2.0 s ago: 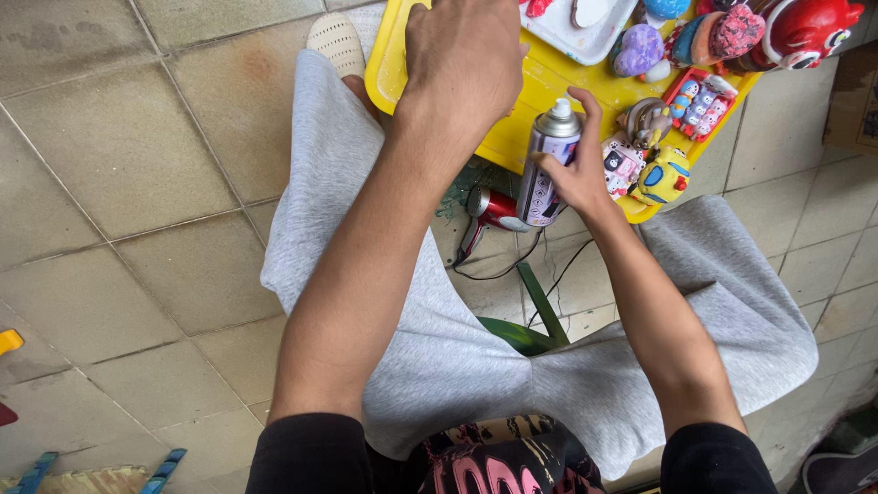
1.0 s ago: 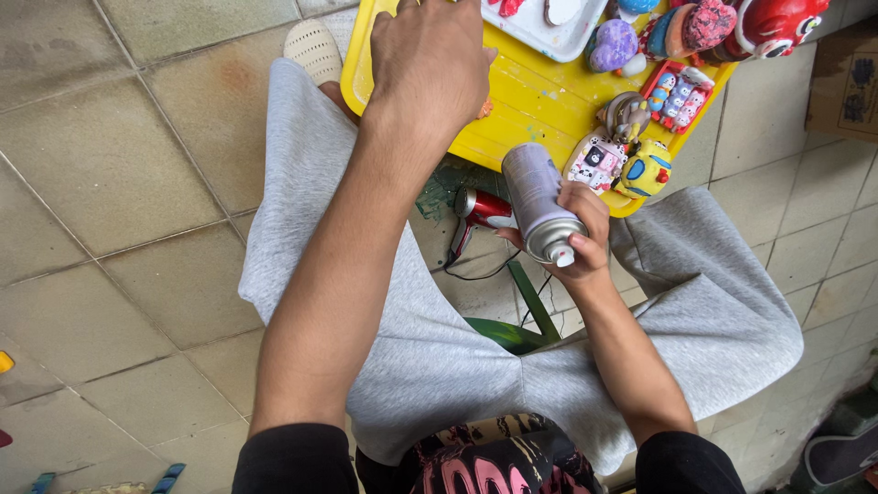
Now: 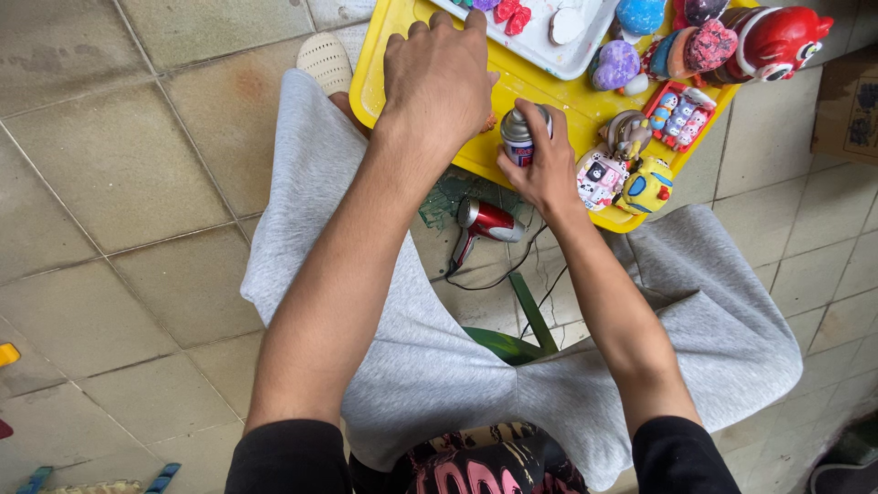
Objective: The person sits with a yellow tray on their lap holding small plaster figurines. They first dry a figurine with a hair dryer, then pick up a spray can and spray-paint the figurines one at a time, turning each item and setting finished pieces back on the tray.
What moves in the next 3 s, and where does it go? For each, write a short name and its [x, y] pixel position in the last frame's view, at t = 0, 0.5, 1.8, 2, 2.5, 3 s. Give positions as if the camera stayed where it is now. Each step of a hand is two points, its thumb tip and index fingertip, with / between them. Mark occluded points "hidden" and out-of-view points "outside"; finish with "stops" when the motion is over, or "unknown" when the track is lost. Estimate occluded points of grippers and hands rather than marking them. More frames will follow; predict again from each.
aerosol spray can: [523, 139] [518, 172] [545, 173] [544, 171] [545, 163] [537, 167]
left hand: [492, 88]/[467, 22] [493, 77]/[473, 19] [496, 73]/[481, 16] [497, 76]/[479, 13] [495, 86]/[477, 2] [494, 73]/[474, 12]
right hand: [498, 149]/[518, 95] [495, 178]/[500, 112] [496, 164]/[492, 141] [492, 162]/[487, 139] [502, 154]/[503, 90] [507, 160]/[528, 95]

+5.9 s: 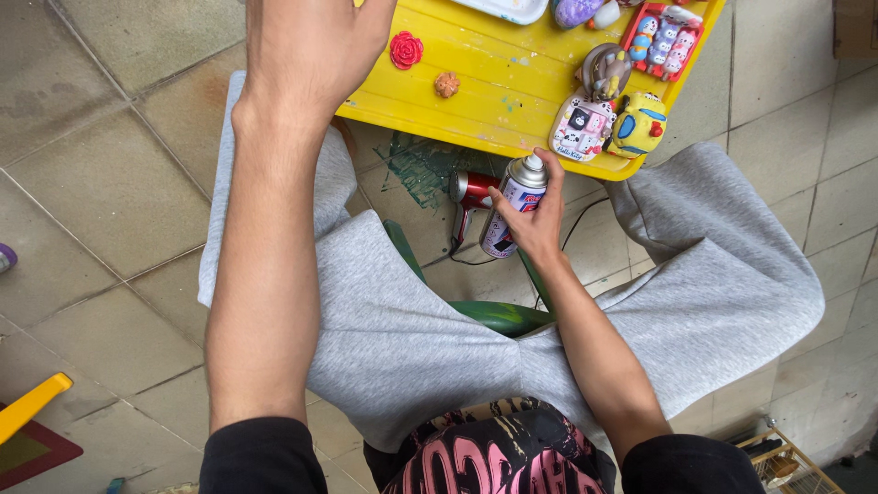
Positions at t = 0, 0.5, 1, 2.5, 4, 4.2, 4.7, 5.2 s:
aerosol spray can: [513, 209] [514, 204] [505, 185] [436, 26] [418, 130] [417, 125] [417, 132] [413, 126]
right hand: [492, 194]/[538, 151] [491, 190]/[536, 146] [487, 166]/[541, 117] [367, 27]/outside [391, 125]/[402, 60] [391, 121]/[399, 56] [401, 128]/[403, 69] [400, 138]/[388, 80]

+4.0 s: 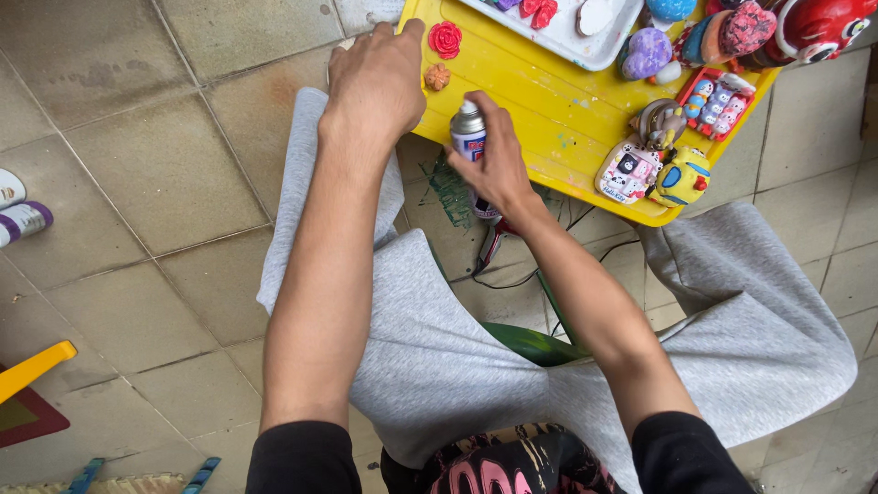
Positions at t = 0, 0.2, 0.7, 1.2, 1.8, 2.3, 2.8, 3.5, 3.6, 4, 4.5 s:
aerosol spray can: [476, 159] [476, 154] [475, 161] [472, 155] [480, 159] [471, 158] [465, 155] [460, 146] [462, 150] [486, 157] [488, 140]
left hand: [402, 88]/[410, 35] [391, 87]/[402, 26] [386, 87]/[395, 21] [352, 93]/[349, 34] [359, 86]/[355, 25] [362, 86]/[355, 19] [367, 84]/[360, 24] [374, 81]/[362, 19] [375, 80]/[362, 19] [379, 81]/[367, 22] [381, 80]/[369, 23]
right hand: [450, 150]/[473, 93] [451, 147]/[471, 89] [459, 155]/[473, 101] [455, 164]/[457, 110] [460, 165]/[470, 115] [456, 165]/[460, 115] [450, 165]/[451, 114] [445, 168]/[436, 115] [447, 170]/[439, 118] [464, 161]/[472, 112] [466, 140]/[478, 83]

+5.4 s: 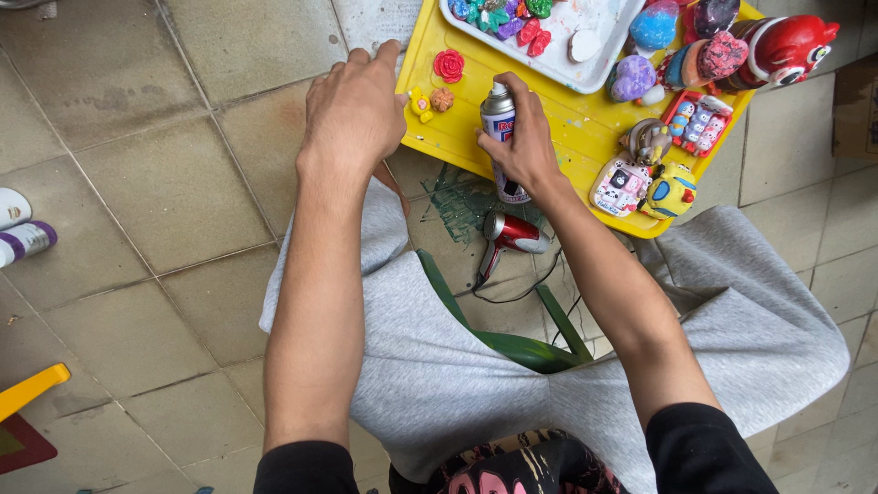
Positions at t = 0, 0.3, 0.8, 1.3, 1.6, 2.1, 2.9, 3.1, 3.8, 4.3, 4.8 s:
aerosol spray can: [506, 143] [498, 135] [481, 124] [503, 135] [482, 169] [465, 162] [570, 226] [599, 247] [588, 239] [584, 237] [562, 236]
purple heart figurine: [632, 78] [632, 78] [632, 78] [632, 78] [632, 78] [632, 78] [632, 78] [632, 78] [638, 88] [624, 110] [512, 126]
left hand: [398, 101]/[389, 48] [398, 101]/[388, 46] [401, 101]/[391, 51] [407, 100]/[395, 52] [409, 98]/[397, 48] [409, 98]/[397, 48] [486, 148]/[493, 110] [532, 174]/[533, 152] [647, 114]/[671, 25] [635, 119]/[639, 59] [524, 136]/[515, 85]
right hand: [481, 134]/[500, 76] [473, 122]/[492, 61] [463, 140]/[464, 78] [474, 114]/[503, 54] [456, 165]/[469, 108] [445, 160]/[454, 102] [543, 220]/[588, 185] [570, 238]/[621, 209] [572, 223]/[618, 197] [568, 220]/[619, 193] [544, 222]/[586, 189]

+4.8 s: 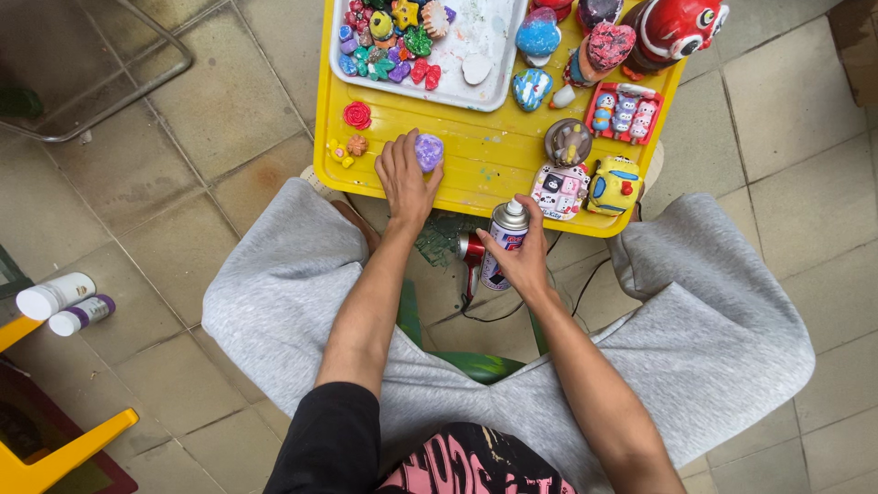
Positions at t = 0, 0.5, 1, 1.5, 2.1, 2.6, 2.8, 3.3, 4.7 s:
aerosol spray can: [503, 246] [464, 229] [465, 227] [469, 232] [492, 233] [493, 234] [493, 236] [485, 244] [495, 215]
left hand: [446, 157]/[415, 114] [364, 166]/[350, 132] [358, 111]/[342, 82] [358, 110]/[340, 81] [362, 112]/[342, 83] [360, 117]/[337, 85] [359, 117]/[337, 85] [362, 118]/[339, 85] [386, 139]/[358, 97]
right hand: [482, 235]/[519, 196] [449, 218]/[466, 178] [450, 218]/[463, 180] [453, 224]/[466, 185] [466, 226]/[486, 188] [467, 229]/[488, 190] [468, 228]/[491, 190] [465, 234]/[484, 195] [464, 222]/[435, 195]

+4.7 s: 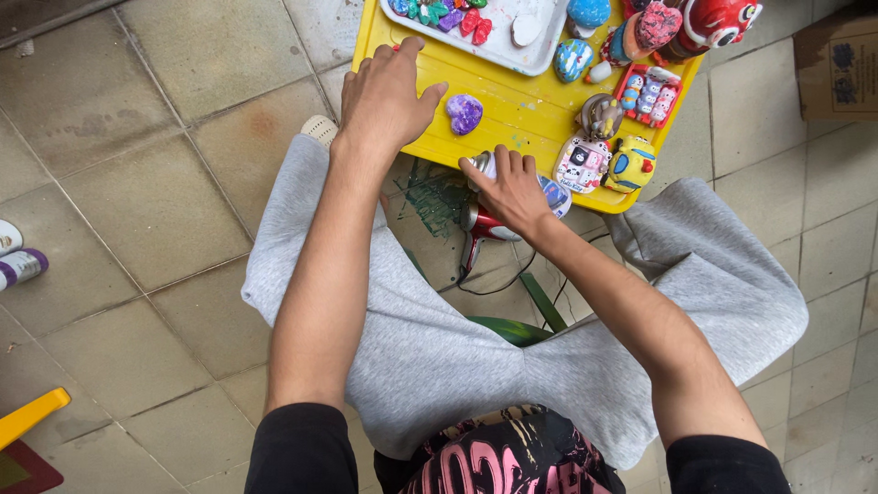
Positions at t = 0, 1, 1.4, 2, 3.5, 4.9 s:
aerosol spray can: [521, 184] [513, 160] [525, 169] [526, 165] [525, 187] [508, 160]
right hand: [486, 189]/[463, 158] [485, 176]/[469, 129] [496, 157]/[516, 104] [507, 144]/[540, 97] [501, 176]/[527, 133] [488, 168]/[492, 118]

